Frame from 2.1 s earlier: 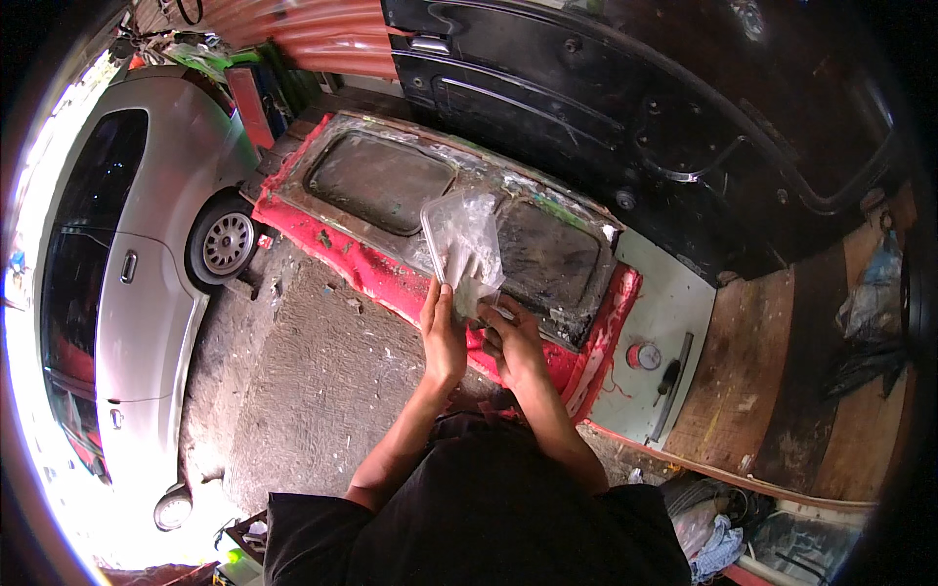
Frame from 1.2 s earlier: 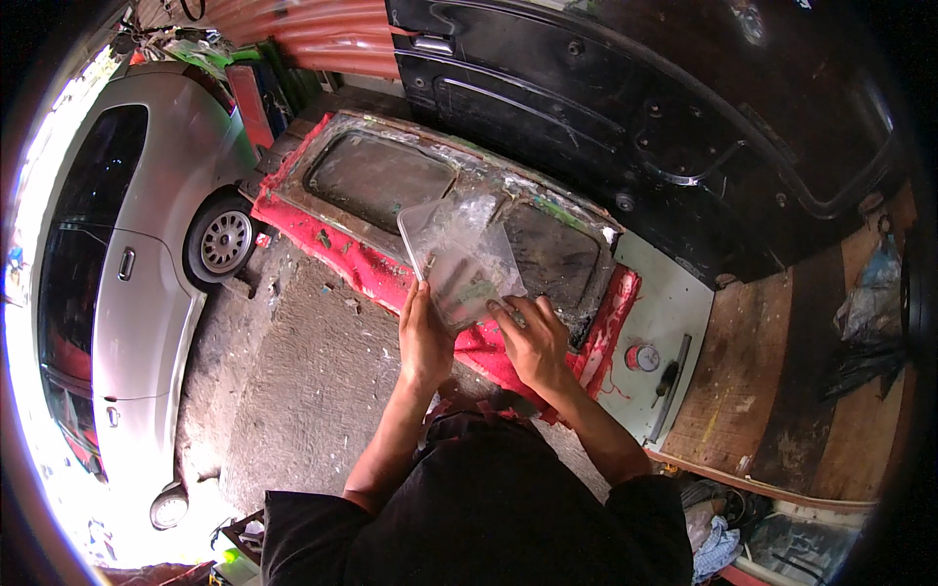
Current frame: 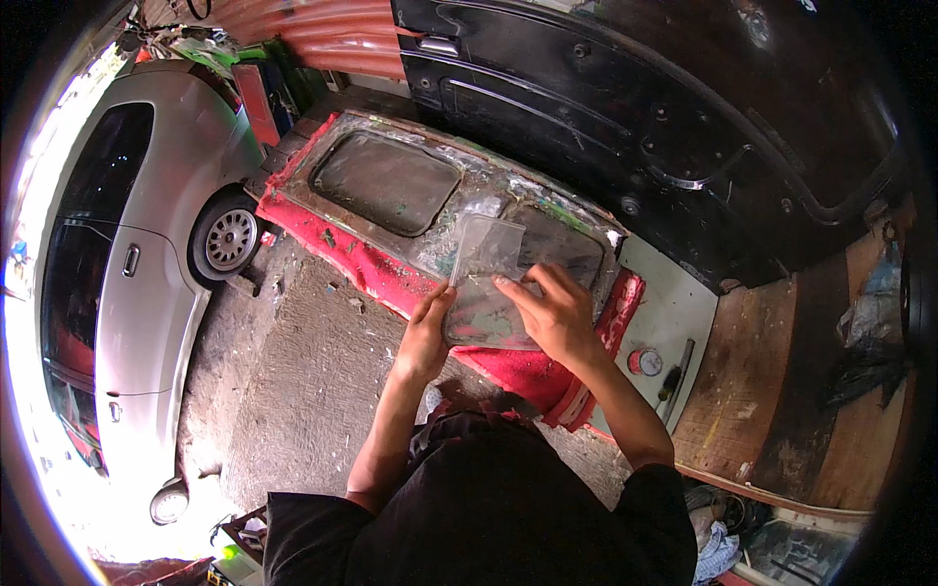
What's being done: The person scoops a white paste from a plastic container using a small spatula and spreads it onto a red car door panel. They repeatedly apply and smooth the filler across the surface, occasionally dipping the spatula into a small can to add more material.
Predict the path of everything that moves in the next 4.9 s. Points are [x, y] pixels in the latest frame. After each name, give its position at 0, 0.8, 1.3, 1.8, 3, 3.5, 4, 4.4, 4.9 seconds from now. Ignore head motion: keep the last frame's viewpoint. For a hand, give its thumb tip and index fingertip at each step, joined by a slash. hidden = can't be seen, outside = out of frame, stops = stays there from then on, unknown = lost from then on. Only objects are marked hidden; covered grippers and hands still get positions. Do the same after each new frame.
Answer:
clear plastic mixing tray: [487, 283] [488, 286] [469, 274] [468, 269] [458, 270] [442, 279] [420, 288] [421, 268] [409, 265]
small putty spatula: [494, 283] [495, 280] [515, 284] [514, 300] [453, 318] [459, 311] [469, 309] [478, 267] [485, 248]
left hand: [445, 290]/[453, 279] [442, 292]/[448, 279] [418, 283]/[433, 264] [419, 283]/[434, 260] [430, 295]/[437, 267] [403, 293]/[425, 272] [381, 301]/[405, 284] [382, 278]/[398, 268] [374, 273]/[386, 268]
right hand: [521, 297]/[499, 282] [520, 293]/[505, 279] [529, 290]/[528, 280] [510, 311]/[509, 302] [460, 316]/[455, 310] [468, 315]/[463, 310] [477, 319]/[475, 317] [488, 274]/[483, 273] [491, 247]/[490, 251]

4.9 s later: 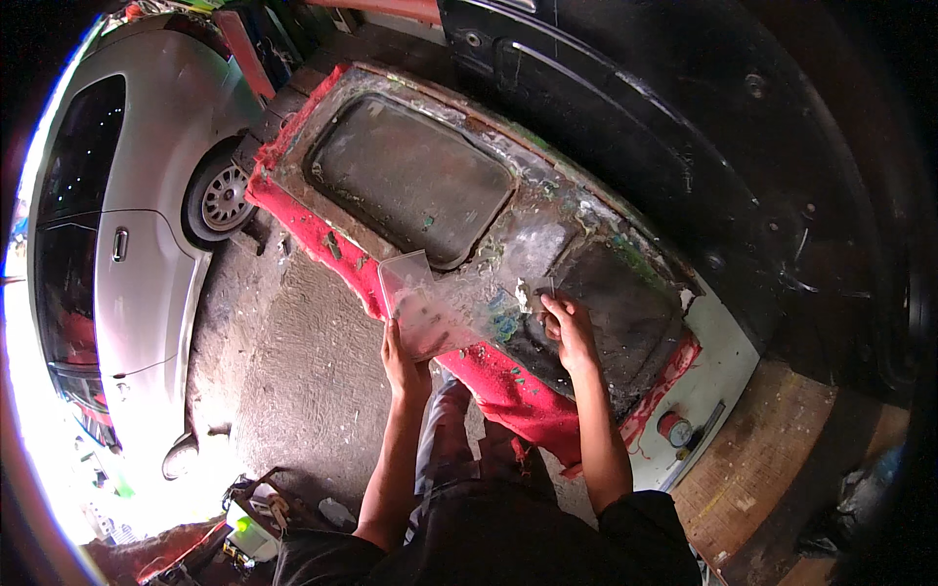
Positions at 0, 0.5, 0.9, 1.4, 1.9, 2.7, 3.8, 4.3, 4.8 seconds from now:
clear plastic mixing tray: [435, 308] [437, 295] [525, 280] [542, 271] [499, 250] [492, 247] stops
small putty spatula: [535, 294] [547, 294] [622, 313] [641, 288] [601, 216] [599, 219] [606, 213] [590, 221] [568, 234]
left hand: [390, 322]/[405, 305] [393, 305]/[410, 291] [472, 280]/[489, 269] [491, 270]/[504, 259] [451, 255]/[462, 247] [442, 250]/[454, 241] stops
right hand: [543, 297]/[539, 298] [554, 297]/[553, 295] [630, 326]/[625, 322] [649, 292]/[643, 292] [606, 223]/[605, 223] [602, 226]/[605, 217] [600, 224]/[603, 214] [592, 230]/[593, 219] [573, 248]/[572, 235]

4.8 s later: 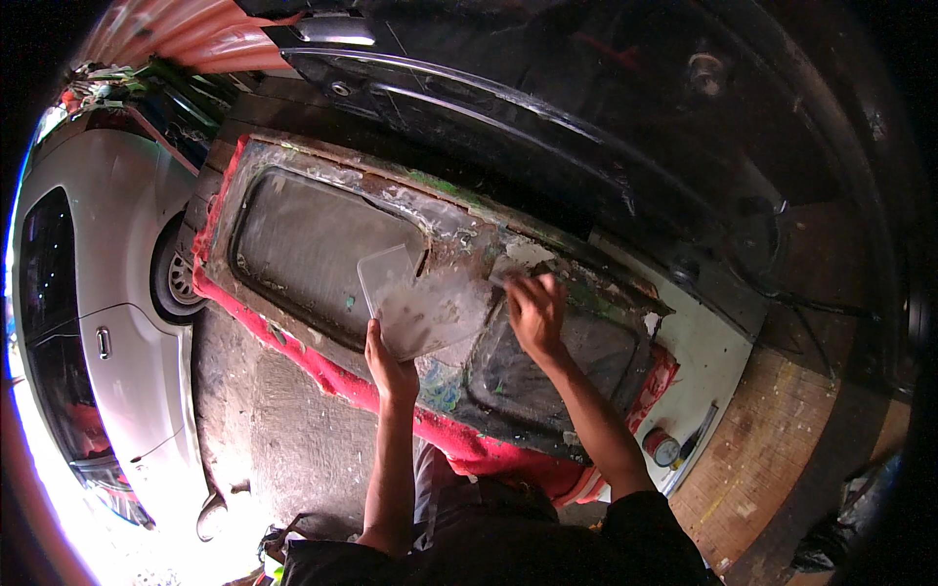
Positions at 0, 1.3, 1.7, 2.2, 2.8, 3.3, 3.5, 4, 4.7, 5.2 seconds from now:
clear plastic mixing tray: [425, 303] [418, 306] [391, 302] [387, 307] [358, 261] [375, 261] [379, 262] [348, 256] [366, 264] [387, 272]
small putty spatula: [504, 277] [498, 275] [495, 276] [478, 289] [495, 243] [559, 277] [540, 263] [481, 251] [484, 266] [496, 349]
left hand: [370, 323]/[385, 305] [362, 329]/[377, 311] [345, 325]/[361, 307] [335, 327]/[351, 307] [310, 268]/[329, 256] [319, 263]/[342, 252] [325, 262]/[349, 252] [296, 259]/[321, 249] [309, 269]/[333, 259] [328, 285]/[352, 268]
right hand: [513, 290]/[508, 278] [512, 284]/[508, 272] [510, 287]/[497, 274] [493, 298]/[487, 282] [494, 258]/[501, 242] [553, 281]/[561, 274] [540, 266]/[546, 257] [475, 255]/[479, 242] [494, 277]/[487, 258] [494, 353]/[519, 343]

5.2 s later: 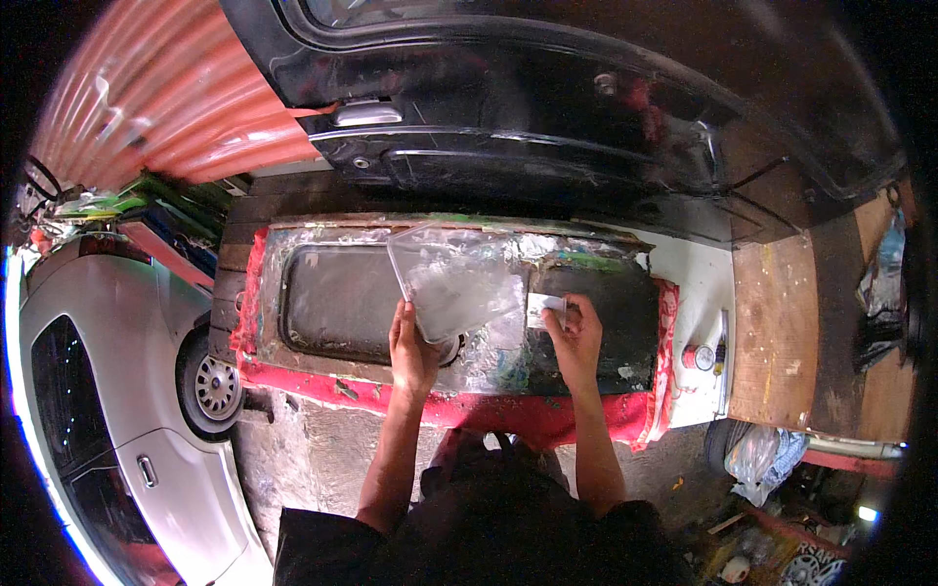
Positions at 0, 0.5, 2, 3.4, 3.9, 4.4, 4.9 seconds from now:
clear plastic mixing tray: [448, 283] [522, 314] [553, 349] [557, 338] [532, 335] stops
small putty spatula: [545, 311] [559, 329] [573, 336] [557, 386] [599, 344] [593, 355] [574, 357]
left hand: [407, 306]/[418, 291] [480, 341]/[485, 310] [511, 375]/[503, 346] [504, 364]/[511, 333] [490, 372]/[488, 330] stops
right hand: [546, 313]/[559, 300] [551, 336]/[557, 319] [581, 341]/[587, 327] [558, 386]/[559, 377] [601, 347]/[612, 339] [593, 360]/[602, 352] [577, 357]/[587, 350]

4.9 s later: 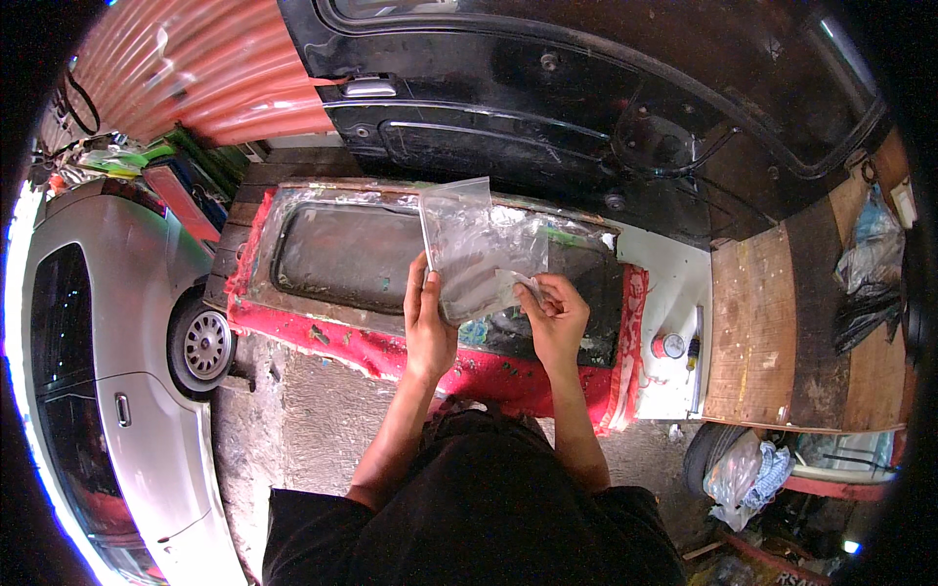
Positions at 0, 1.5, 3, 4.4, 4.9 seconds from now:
clear plastic mixing tray: [472, 253] [459, 254] [432, 254] [400, 245] [405, 233]
small putty spatula: [516, 287] [475, 297] [469, 266] [497, 249] [489, 247]
left hand: [430, 274]/[433, 247] [427, 282]/[429, 253] [425, 294]/[412, 289] [381, 268]/[373, 265] [386, 255]/[376, 252]
right hand: [518, 287]/[529, 282] [475, 300]/[486, 293] [472, 269]/[480, 270] [505, 258]/[498, 243] [490, 259]/[487, 242]

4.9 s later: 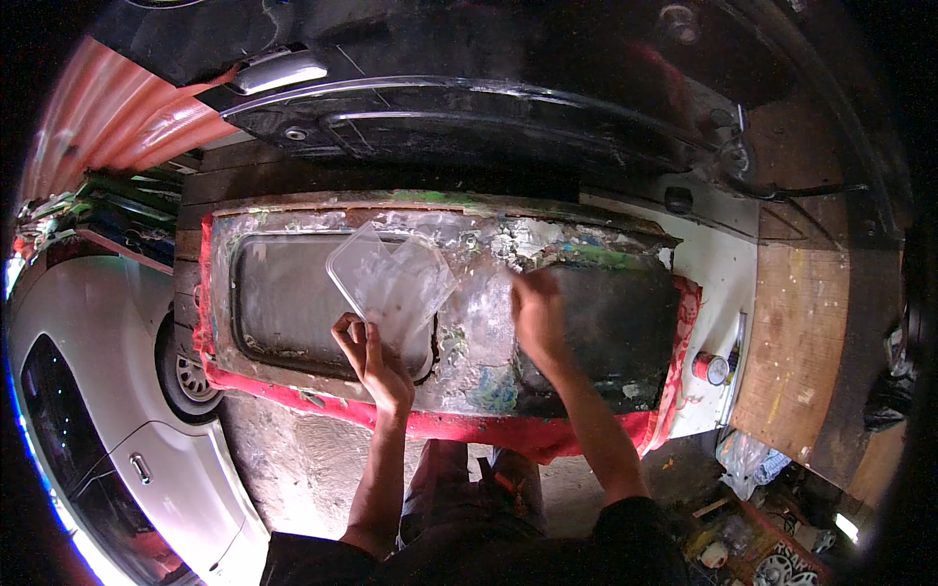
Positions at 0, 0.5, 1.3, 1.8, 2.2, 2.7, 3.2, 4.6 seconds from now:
clear plastic mixing tray: [391, 283] [378, 283] [352, 277] [331, 272] [337, 272] [332, 270] [334, 274] [348, 273]
small putty spatula: [511, 275] [455, 264] [432, 262] [544, 264] [569, 246] [548, 234] [529, 245] [464, 281]
left hand: [370, 325]/[355, 318] [357, 324]/[343, 316] [326, 316]/[315, 307] [308, 316]/[298, 307] [315, 313]/[305, 305] [309, 314]/[300, 306] [312, 317]/[302, 308] [325, 311]/[315, 304]
right hand: [514, 292]/[509, 270] [456, 281]/[454, 267] [442, 272]/[434, 257] [545, 269]/[558, 271] [570, 247]/[575, 237] [542, 246]/[543, 230] [536, 259]/[532, 238] [482, 292]/[463, 275]

